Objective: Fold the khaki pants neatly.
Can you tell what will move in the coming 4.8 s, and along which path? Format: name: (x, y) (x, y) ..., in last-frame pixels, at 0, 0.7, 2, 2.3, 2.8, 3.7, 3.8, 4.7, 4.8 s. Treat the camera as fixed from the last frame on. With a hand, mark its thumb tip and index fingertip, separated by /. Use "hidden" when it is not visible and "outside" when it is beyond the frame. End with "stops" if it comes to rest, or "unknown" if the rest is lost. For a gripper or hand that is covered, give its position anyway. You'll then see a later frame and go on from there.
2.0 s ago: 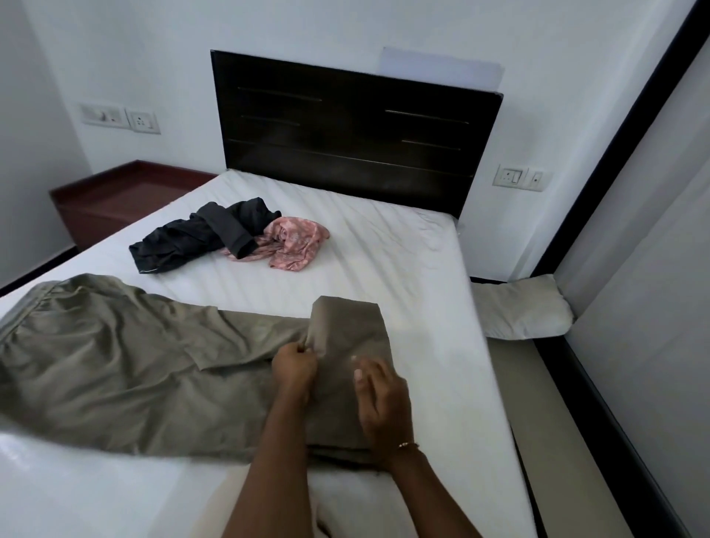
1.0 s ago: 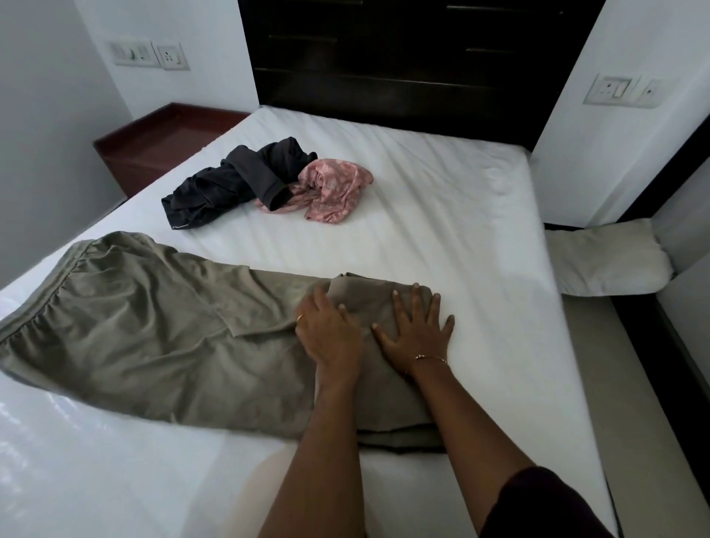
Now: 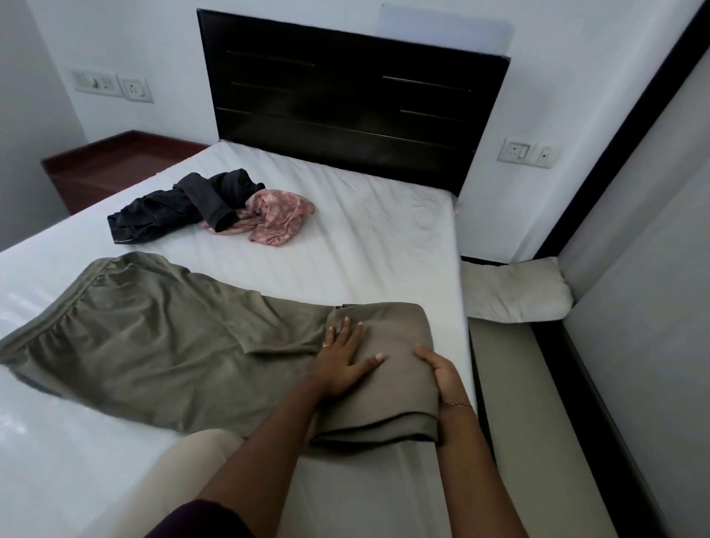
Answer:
khaki pants: (238, 355) (212, 339) (265, 354) (261, 344) (258, 341) (253, 354) (248, 347) (468, 270) (509, 250)
left hand: (369, 355)/(352, 324) (273, 327)/(274, 323) (354, 359)/(331, 322) (318, 310)/(324, 319) (155, 352)/(168, 349) (217, 346)/(205, 359) (225, 340)/(222, 352) (471, 221)/(453, 240) (514, 191)/(484, 215)

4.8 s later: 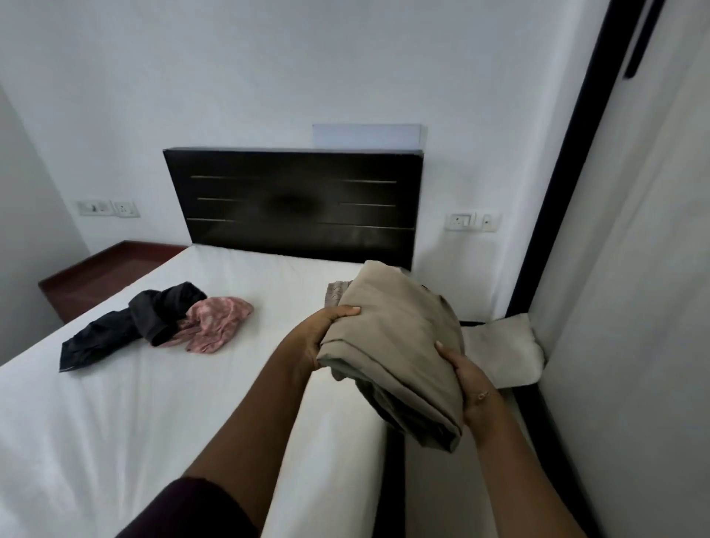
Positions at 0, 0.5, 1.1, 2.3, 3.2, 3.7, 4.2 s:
khaki pants: (394, 349) (385, 225) outside hidden hidden hidden hidden
left hand: (357, 312)/(357, 324) (320, 190)/(317, 213) outside unknown
right hand: (416, 344)/(405, 353) (417, 227)/(417, 219) outside unknown

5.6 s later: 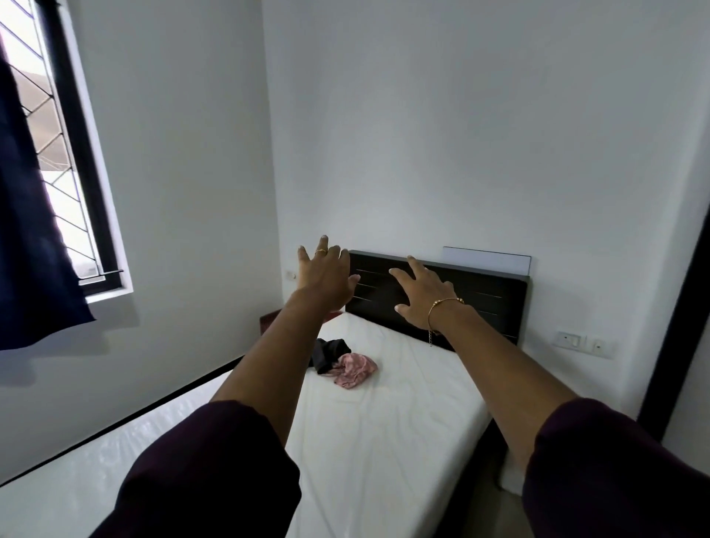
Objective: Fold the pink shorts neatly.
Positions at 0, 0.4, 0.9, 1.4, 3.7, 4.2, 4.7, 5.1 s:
pink patterned shorts: (353, 369) (353, 369) (353, 369) (353, 369) (361, 415) (372, 406) (368, 434) (375, 430)
left hand: (345, 276)/(332, 252) (348, 269)/(337, 255) (339, 335)/(331, 329) (345, 391)/(334, 379) (340, 401)/(346, 387) (323, 388)/(324, 387) (330, 385)/(344, 395) (343, 400)/(346, 405)
right hand: (387, 306)/(383, 269) (381, 296)/(378, 268) (361, 352)/(356, 335) (353, 409)/(348, 378) (380, 396)/(371, 395) (426, 388)/(435, 397) (350, 408)/(363, 408) (363, 396)/(363, 398)

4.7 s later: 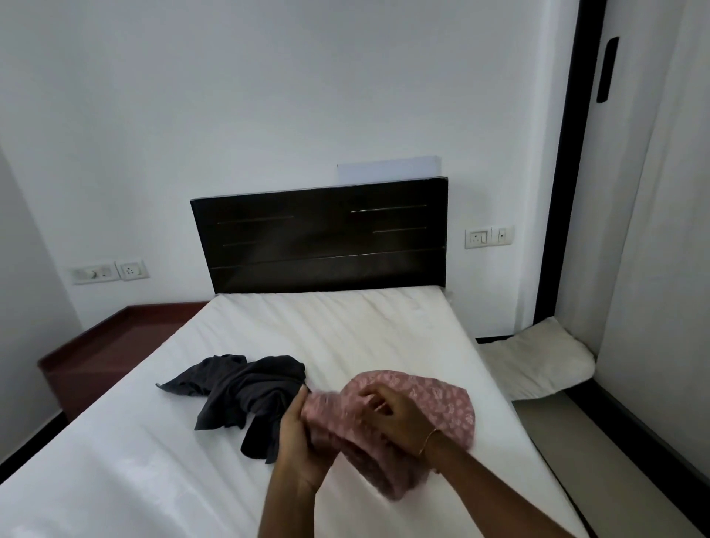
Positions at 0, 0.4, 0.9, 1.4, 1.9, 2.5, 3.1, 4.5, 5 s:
pink patterned shorts: (394, 433) (404, 418) (379, 428) (370, 391) (339, 297) (390, 268) (333, 297) (326, 467) (304, 475)
left hand: (299, 387)/(330, 391) (342, 398)/(348, 405) (305, 402)/(294, 396) (344, 310)/(341, 316) (329, 75)/(358, 85) (393, 36)/(339, 21) (342, 56)/(347, 59) outside/(136, 522) outside/(85, 532)
right hand: (333, 411)/(345, 401) (344, 381)/(336, 386) (368, 389)/(374, 375) (341, 283)/(324, 284) (397, 176)/(390, 200) (394, 181)/(380, 200) (391, 213)/(381, 249) outside outside

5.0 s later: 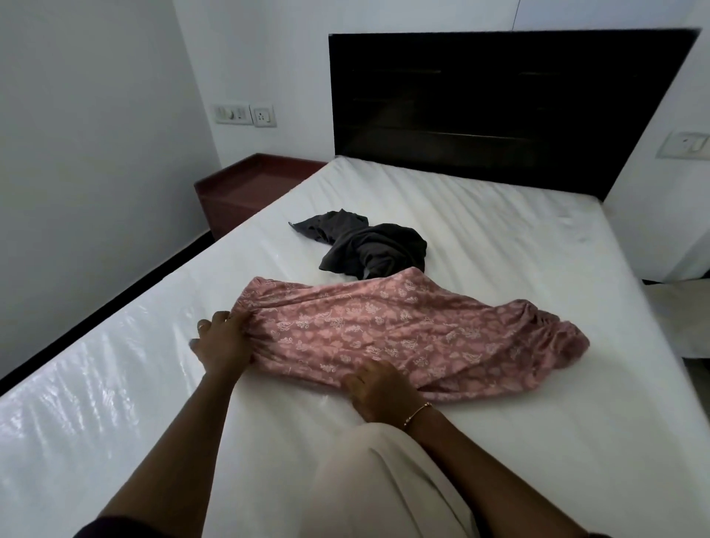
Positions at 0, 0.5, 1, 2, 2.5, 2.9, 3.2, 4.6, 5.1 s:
pink patterned shorts: (405, 336) (367, 339) (366, 342) (390, 349) (386, 348) (396, 355) (410, 370) (443, 391) (449, 397)
left hand: (231, 342)/(239, 315) (450, 348)/(437, 322) (495, 324)/(476, 332) (573, 428)/(574, 401) (545, 430)/(552, 380) (581, 456)/(585, 393) (552, 385)/(557, 355) (464, 316)/(465, 310) (458, 380)/(463, 371)
right hand: (339, 390)/(338, 382) (494, 352)/(490, 345) (548, 329)/(556, 308) (611, 372)/(579, 382) (598, 399)/(597, 393) (604, 395)/(597, 394) (635, 403)/(647, 376) (443, 367)/(448, 354) (459, 386)/(467, 379)

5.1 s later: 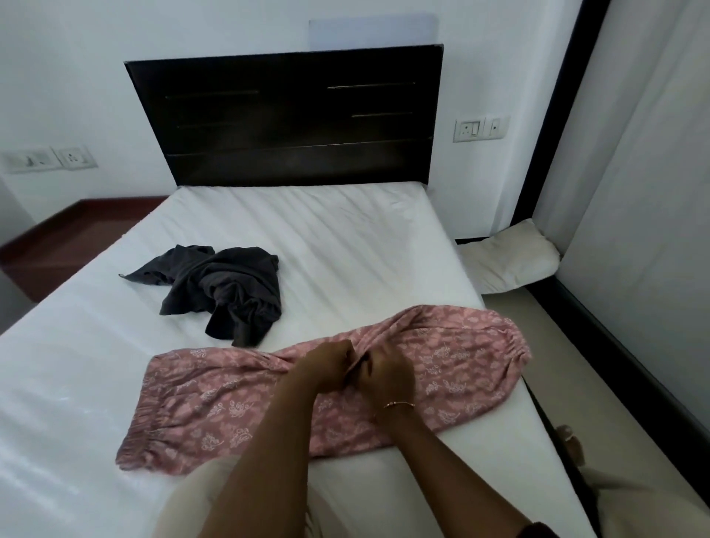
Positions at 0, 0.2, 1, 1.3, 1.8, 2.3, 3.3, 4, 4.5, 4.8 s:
pink patterned shorts: (333, 394) (333, 394) (339, 390) (327, 389) (322, 395) (320, 393) (290, 401) (289, 402) (289, 400) (287, 407)
left hand: (333, 375)/(336, 365) (329, 379)/(331, 369) (337, 345)/(305, 306) (362, 367)/(362, 332) (398, 375)/(392, 338) (416, 386)/(402, 343) (374, 348)/(365, 319) (389, 325)/(391, 336) (398, 310)/(396, 321) (407, 320)/(402, 329)
right hand: (344, 379)/(348, 370) (337, 361)/(339, 345) (351, 363)/(388, 341) (373, 342)/(387, 317) unknown

